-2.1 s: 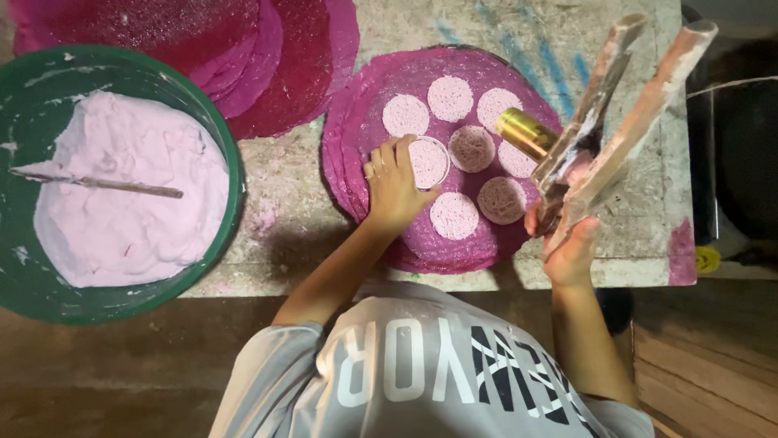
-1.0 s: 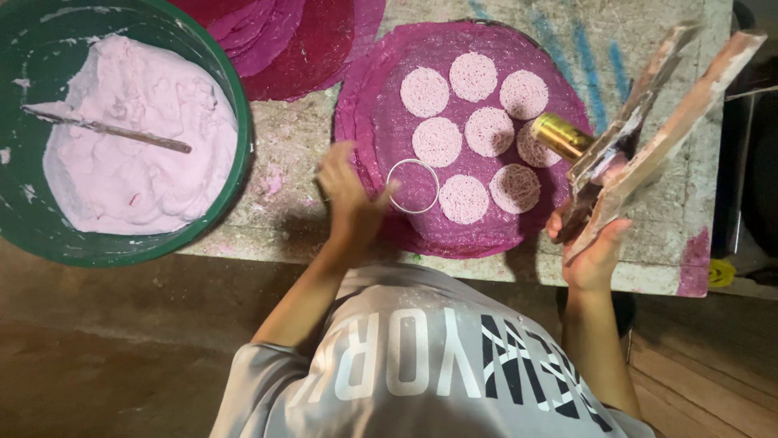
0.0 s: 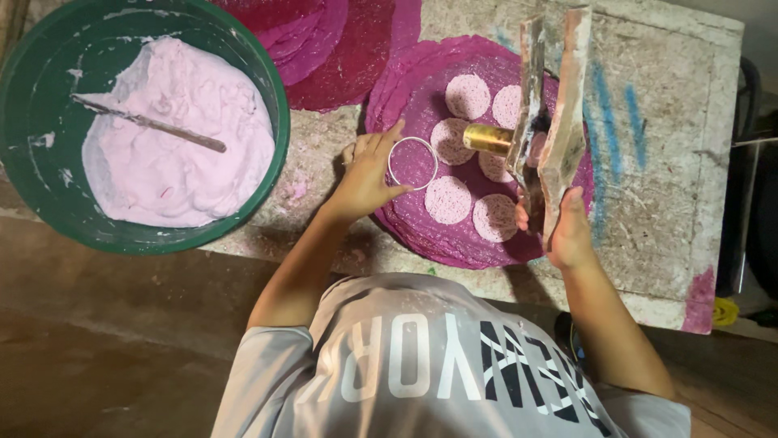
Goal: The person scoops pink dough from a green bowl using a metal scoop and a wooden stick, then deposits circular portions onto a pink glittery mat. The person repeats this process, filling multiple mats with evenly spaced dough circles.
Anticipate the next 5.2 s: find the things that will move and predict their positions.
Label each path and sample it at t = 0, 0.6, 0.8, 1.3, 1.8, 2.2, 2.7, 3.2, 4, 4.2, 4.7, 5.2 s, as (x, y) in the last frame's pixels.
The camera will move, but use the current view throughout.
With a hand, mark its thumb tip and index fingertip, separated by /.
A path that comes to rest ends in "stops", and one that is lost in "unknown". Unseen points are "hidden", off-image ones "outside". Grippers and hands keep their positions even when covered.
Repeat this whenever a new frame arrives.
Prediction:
wooden dough press with brass barrel: (541, 146) (444, 131) (428, 131) (426, 118) (436, 118) (352, 232) (214, 432) (62, 263) (13, 246) outside outside outside
long dough spatula: (152, 123) (152, 123) (152, 123) (152, 123) (152, 123) (152, 123) (152, 123) (152, 123) (217, 66) (203, 62) (250, 135) (210, 138)
left hand: (411, 193)/(401, 123) (327, 52)/(372, 74) (312, 60)/(350, 82) (322, 45)/(354, 72) (331, 58)/(362, 72) (387, 244)/(400, 209) (202, 382)/(227, 344) (84, 315)/(114, 284) (41, 291)/(12, 257) (35, 281)/(10, 249) outside outside
right hand: (585, 189)/(529, 181) (490, 134)/(500, 173) (463, 138)/(474, 168) (459, 126)/(470, 145) (474, 121)/(488, 135) (413, 293)/(440, 225) outside/(268, 413) (57, 133)/outside (133, 129)/(81, 109) (98, 136)/(19, 110) (159, 205)/(125, 193) (123, 224)/(74, 208)

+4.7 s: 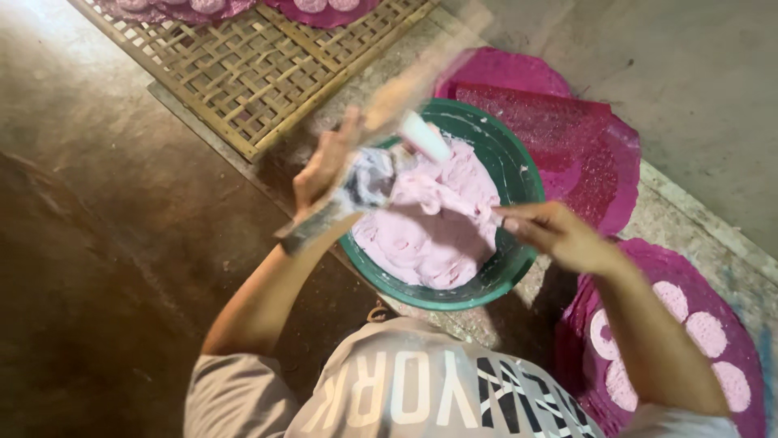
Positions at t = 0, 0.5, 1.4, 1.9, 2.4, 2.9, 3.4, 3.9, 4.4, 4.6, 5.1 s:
wooden dough press with brass barrel: (371, 170) (364, 157) (371, 144) (329, 135) (524, 273) (600, 306) (641, 331) (634, 311) (630, 298) (657, 298) outside
white plastic ring: (605, 335) (605, 335) (605, 335) (605, 335) (605, 335) (605, 335) (605, 335) (605, 335) (605, 335) (605, 335) (598, 299)
long dough spatula: (474, 209) (449, 197) (410, 215) (441, 194) (371, 188) stops
left hand: (374, 162)/(369, 125) (378, 173)/(370, 146) (373, 154)/(359, 112) (335, 149)/(298, 106) (505, 307)/(528, 270) (659, 353)/(680, 334) (664, 193)/(687, 220) (637, 177)/(651, 208) (603, 233)/(601, 229) (583, 272)/(593, 241) (594, 327)/(621, 260)
right hand: (497, 224)/(476, 206) (493, 224)/(478, 201) (442, 237)/(434, 216) (492, 232)/(467, 192) (701, 241)/(646, 164) (719, 357)/(748, 321) (748, 356)/(690, 370) (713, 331)/(681, 368) (728, 335)/(670, 346) (746, 346)/(682, 330) outside/(776, 418)

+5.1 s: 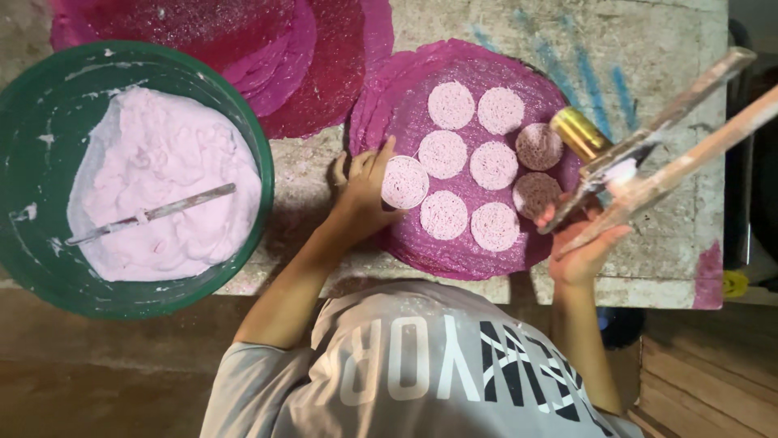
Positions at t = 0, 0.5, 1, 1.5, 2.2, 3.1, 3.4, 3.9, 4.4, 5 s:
wooden dough press with brass barrel: (620, 174) (678, 206) (613, 225) (618, 220) (618, 220) (618, 220) (618, 220) (618, 220) (614, 210) (588, 152)
white plastic ring: (404, 183) (340, 189) (359, 206) stops
pink mesh mat with nine dough circles: (477, 164) (477, 164) (477, 164) (489, 149) (493, 142) (545, 138) (726, 35) (745, 21) (660, 46) (660, 46)
left hand: (408, 216)/(389, 139) (362, 213)/(305, 164) (359, 184)/(353, 153) (407, 121)/(404, 99) (398, 108)/(392, 106) (438, 98)/(433, 96) (570, 4)/outside (595, 3)/outside (380, 116)/(374, 97) (341, 188)/(338, 175)
right hand: (634, 234)/(577, 193) (658, 228)/(658, 242) (621, 231)/(665, 228) (581, 160)/(593, 156) (574, 151)/(580, 148) (623, 123)/(622, 120) outside (748, 43)/outside (605, 235)/(650, 228) (603, 210)/(569, 174)

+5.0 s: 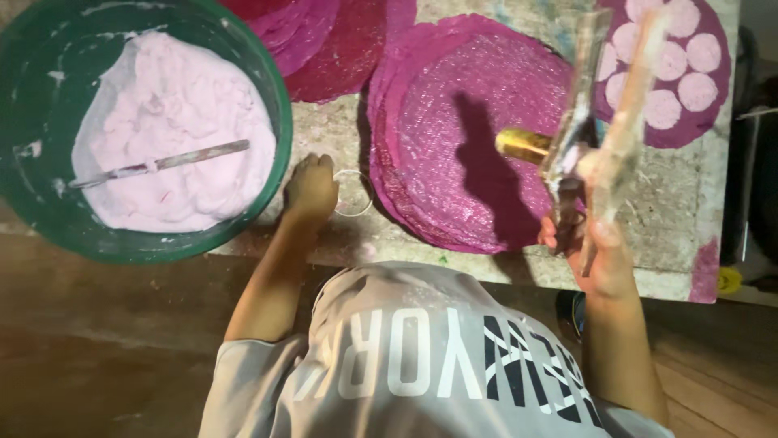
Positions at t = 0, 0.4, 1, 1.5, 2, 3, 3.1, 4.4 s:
wooden dough press with brass barrel: (586, 162) (571, 191) (536, 168) (655, 214) (617, 156) (484, 118) (487, 114) (469, 111)
white plastic ring: hidden hidden hidden (19, 114) (447, 147) (450, 137) stops
left hand: (332, 179)/(329, 166) (231, 215)/(218, 190) (95, 234)/(87, 213) (91, 181)/(81, 184) (429, 158)/(453, 135) (385, 49)/(406, 67) (385, 42)/(406, 61) (400, 67)/(407, 60)
right hand: (600, 220)/(567, 181) (559, 265)/(536, 228) (558, 237)/(533, 200) (605, 291)/(608, 240) (624, 226)/(586, 194) (520, 118)/(527, 151) (518, 113)/(526, 139) (522, 134)/(503, 142)

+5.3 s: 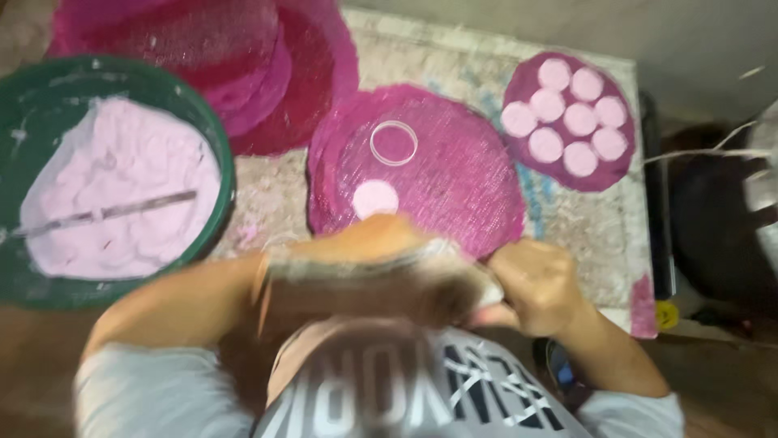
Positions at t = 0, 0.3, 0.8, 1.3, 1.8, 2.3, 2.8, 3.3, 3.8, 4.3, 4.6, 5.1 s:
wooden dough press with brass barrel: (425, 280) (365, 384) (134, 304) (94, 275) (71, 276) outside outside outside outside (51, 239) (53, 238) (6, 242)
long dough spatula: (103, 214) (103, 214) (103, 214) (103, 214) (103, 214) (126, 215) (126, 155) (105, 219) (167, 189) (123, 225) (164, 196) (158, 208)
left hand: (416, 283)/(429, 270) (379, 348)/(386, 341) (101, 348)/(133, 324) (100, 329)/(113, 285) (80, 325)/(87, 290) outside outside outside outside (73, 253)/(57, 225) (79, 246)/(45, 207) (47, 252)/outside
right hand: (468, 321)/(499, 276) (438, 387)/(432, 320) (245, 210)/(228, 213) (92, 284)/(41, 323) (84, 270)/(5, 305) (117, 230)/(116, 214) (88, 178)/(84, 168) (87, 243)/(67, 235) (136, 207)/(146, 214) (77, 257)/(66, 244) (73, 261)/(70, 253) (53, 266)/(51, 257)

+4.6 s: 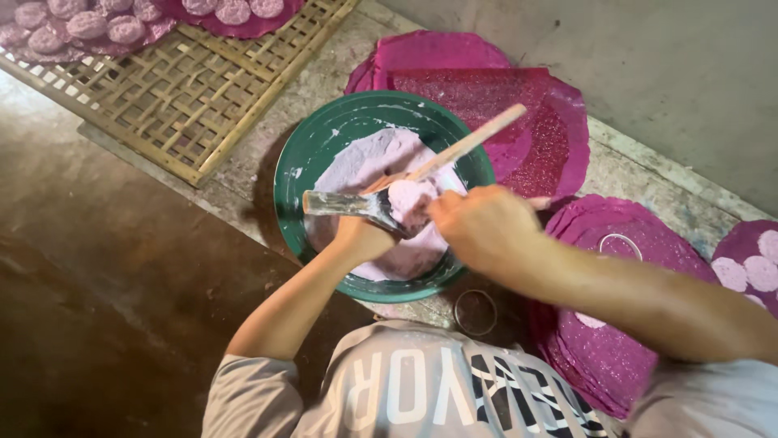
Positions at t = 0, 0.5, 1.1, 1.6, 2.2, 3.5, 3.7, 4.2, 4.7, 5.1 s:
wooden dough press with brass barrel: (401, 203) (396, 195) (396, 204) (390, 175) (344, 145) (558, 263) (596, 328) (702, 332) outside outside
long dough spatula: (474, 204) (465, 212) (463, 222) (468, 198) (394, 195) (361, 180) stops
stack of round pink mesh mats: (632, 304) (632, 304) (632, 304) (632, 304) (632, 304) (632, 304) (632, 304) (632, 304) (610, 291) (654, 285)
left hand: (418, 216)/(404, 181) (410, 213)/(405, 170) (406, 214)/(401, 169) (404, 197)/(393, 139) (343, 140)/(331, 106) (500, 284)/(518, 264) (552, 334)/(575, 320) (658, 324)/(671, 300) (562, 249)/(547, 213) (590, 284)/(598, 274)
right hand: (456, 227)/(454, 221) (444, 226)/(446, 219) (441, 238)/(439, 226) (443, 209)/(441, 196) (410, 209)/(402, 175) (676, 255)/(724, 175) (639, 373)/(693, 355) (748, 423)/(685, 333) (758, 409)/(729, 359) (760, 388)/(727, 336)

